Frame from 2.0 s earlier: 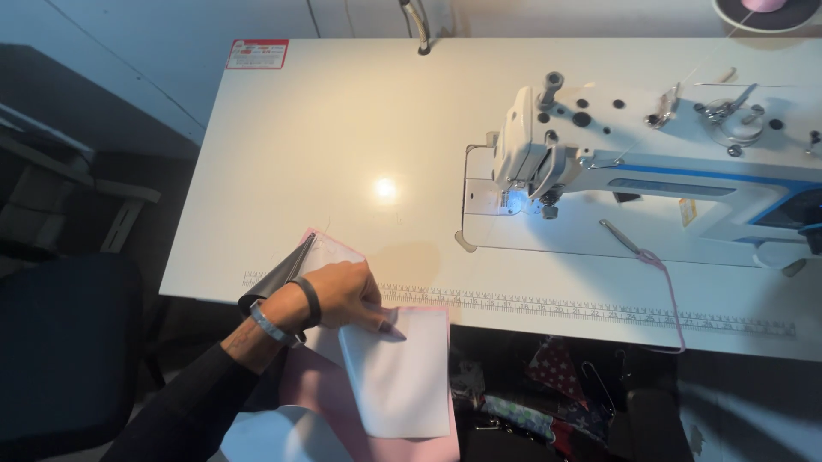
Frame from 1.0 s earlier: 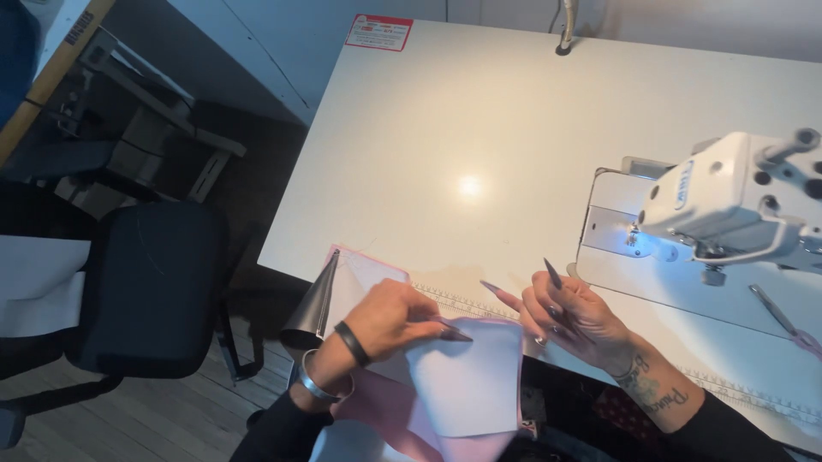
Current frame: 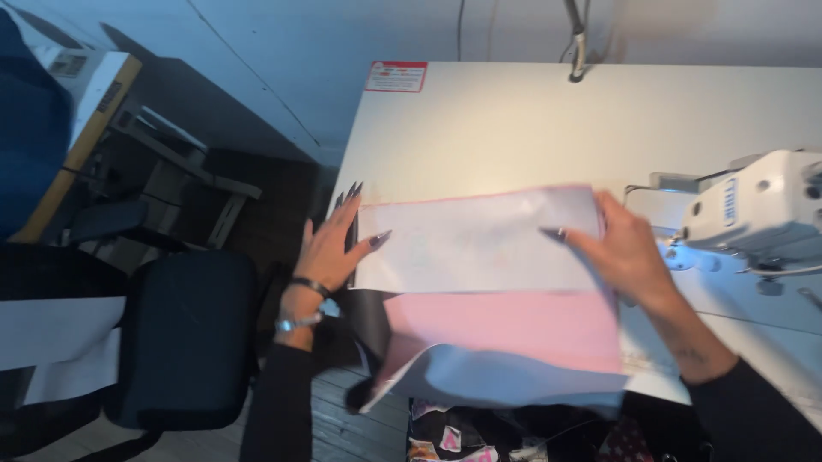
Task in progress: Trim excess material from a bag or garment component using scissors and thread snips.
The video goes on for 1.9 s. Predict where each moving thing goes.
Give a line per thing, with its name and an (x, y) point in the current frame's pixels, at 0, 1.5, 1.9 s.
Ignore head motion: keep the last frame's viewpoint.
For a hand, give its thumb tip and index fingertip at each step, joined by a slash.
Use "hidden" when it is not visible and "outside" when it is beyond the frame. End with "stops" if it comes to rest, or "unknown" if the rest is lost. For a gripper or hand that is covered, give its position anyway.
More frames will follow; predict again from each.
pink, white and black fabric bag piece: (485, 293) (427, 262) (425, 235)
left hand: (384, 234)/(359, 194) (290, 247)/(293, 250) (285, 233)/(289, 241)
right hand: (567, 233)/(580, 196) (410, 297)/(424, 243) (486, 241)/(488, 206)

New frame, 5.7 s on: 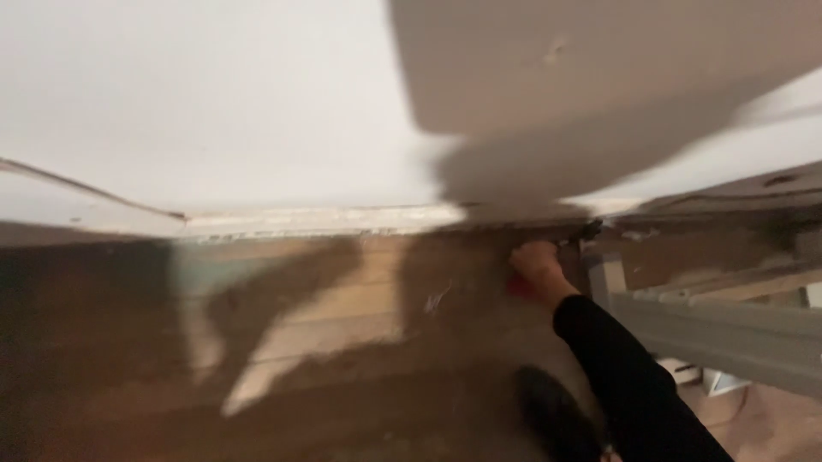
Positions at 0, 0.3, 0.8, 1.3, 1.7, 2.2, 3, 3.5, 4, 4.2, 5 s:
black-handled scissors: (578, 236) (544, 265) (420, 443) outside outside outside outside outside outside outside hidden
right hand: (533, 260)/(533, 260) (507, 290)/(515, 295) outside outside outside outside outside outside outside outside unknown

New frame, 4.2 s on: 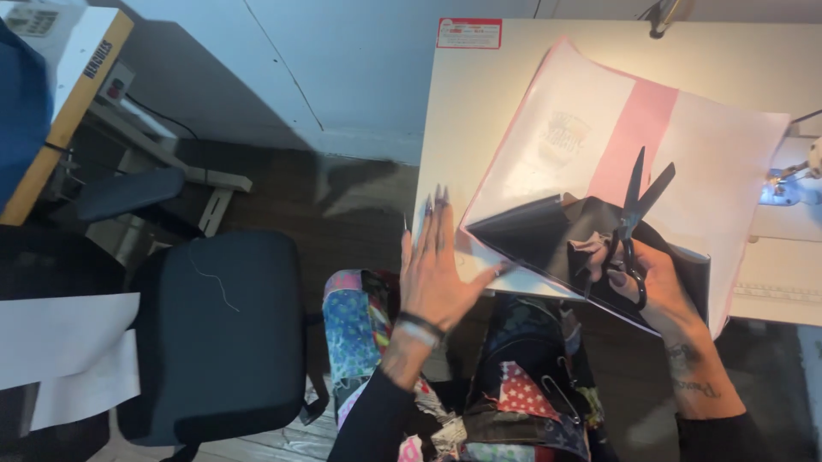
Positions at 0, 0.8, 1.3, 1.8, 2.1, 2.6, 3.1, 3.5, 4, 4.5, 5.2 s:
pink, white and black fabric bag piece: (619, 190) (619, 190) (619, 190) (619, 190) (619, 190) (619, 190) (619, 190) (619, 190) (619, 190) (632, 171) (558, 199)
black-handled scissors: (628, 231) (705, 205) (641, 254) (630, 340) (551, 362) (480, 303) (470, 306) (471, 303) (515, 395) outside (574, 376)
left hand: (499, 263)/(436, 202) (405, 263)/(389, 248) (471, 246)/(473, 231) (479, 290)/(471, 256) (437, 272)/(436, 269) (437, 283)/(435, 278) (426, 283)/(424, 278) (420, 288)/(419, 286) (295, 252)/(265, 241) (456, 176)/(489, 139) (475, 349)/(495, 364)
right hand: (609, 281)/(598, 265) (754, 251)/(648, 254) (661, 335)/(589, 294) (655, 416)/(583, 385) (558, 404)/(545, 402) (482, 324)/(465, 348) (472, 322)/(455, 346) (471, 325)/(470, 352) (540, 448)/(546, 431) outside (598, 434)/(606, 406)

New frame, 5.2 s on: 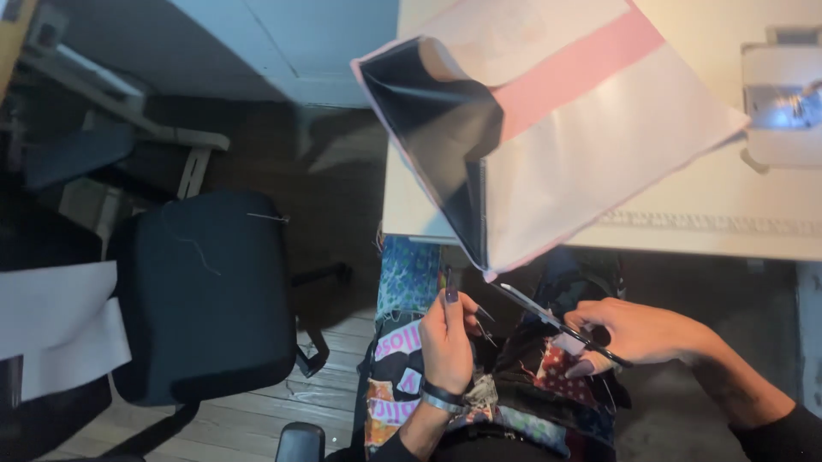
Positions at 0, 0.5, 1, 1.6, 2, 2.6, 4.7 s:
pink, white and black fabric bag piece: (533, 122) (533, 122) (533, 122) (568, 91) (500, 168) (503, 159) (525, 169)
black-handled scissors: (559, 323) (533, 317) (542, 392) (547, 360) (480, 348) (429, 300) (676, 83)
left hand: (453, 298)/(475, 312) (407, 319)/(427, 330) (364, 274)/(374, 279) (404, 203)/(403, 201) (360, 243)/(358, 236) (371, 247)/(368, 235) (500, 346)/(478, 276)
right hand: (580, 379)/(591, 352) (555, 357)/(581, 343) (568, 435)/(557, 410) (563, 411)/(542, 380) (512, 379)/(487, 402) (454, 307)/(426, 329) (631, 125)/(619, 118)

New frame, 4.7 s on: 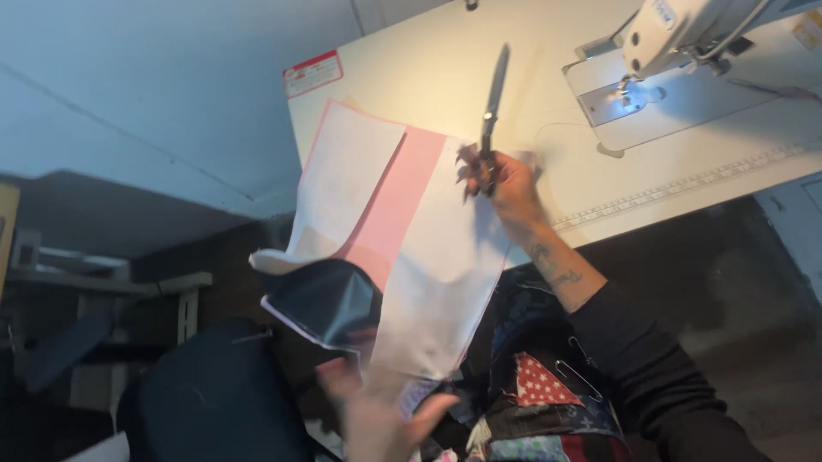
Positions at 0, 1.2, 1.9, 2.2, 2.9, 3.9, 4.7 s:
pink, white and black fabric bag piece: (392, 244) (305, 264) (392, 184) (384, 191) (196, 252) (396, 212) (388, 201)
black-handled scissors: (491, 122) (665, 289) (582, 325) (591, 333) (618, 333) (533, 377) (552, 368)
left hand: (452, 399)/(397, 347) (246, 53)/(280, 45) (488, 201)/(484, 146) (458, 340)/(480, 250) outside (439, 328)/(458, 257) (515, 307)/(536, 242)
right hand: (473, 167)/(466, 162) (663, 341)/(642, 292) (564, 368)/(553, 351) (574, 386)/(571, 367) (621, 375)/(600, 347) (533, 434)/(528, 413) (537, 409)/(535, 409)

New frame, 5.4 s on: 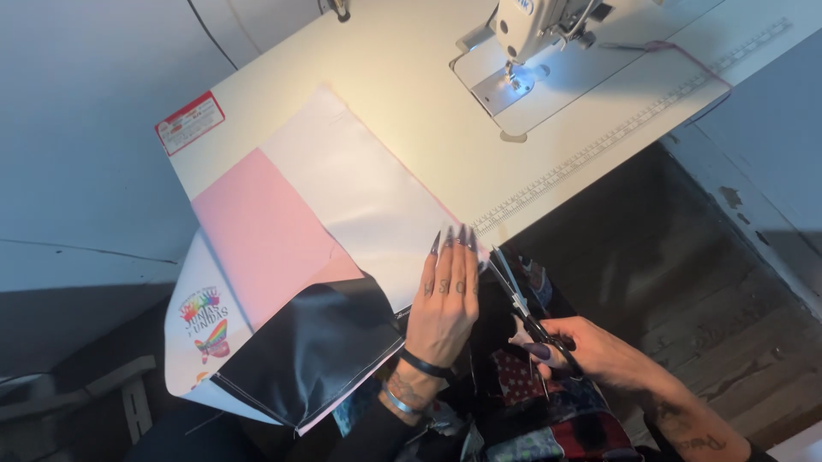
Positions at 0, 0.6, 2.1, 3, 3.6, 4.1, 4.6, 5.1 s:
pink, white and black fabric bag piece: (315, 263) (310, 249) (319, 261) (330, 283) (341, 282) (350, 283) (358, 286) (368, 288)
black-handled scissors: (524, 311) (525, 324) (517, 333) (517, 347) (516, 337) (510, 324) stops
left hand: (466, 278)/(467, 244) (469, 291)/(469, 278) (480, 325)/(481, 314) (488, 370)/(491, 358) (494, 385)/(496, 377) (498, 395)/(501, 386) (500, 409)/(505, 396) (501, 423)/(506, 413)
right hand: (533, 356)/(533, 365) (529, 373)/(551, 376) (509, 374)/(530, 383) (508, 390)/(526, 403) (503, 377)/(524, 394) (503, 366)/(511, 377) (501, 359)/(505, 373) (495, 358)/(502, 370)

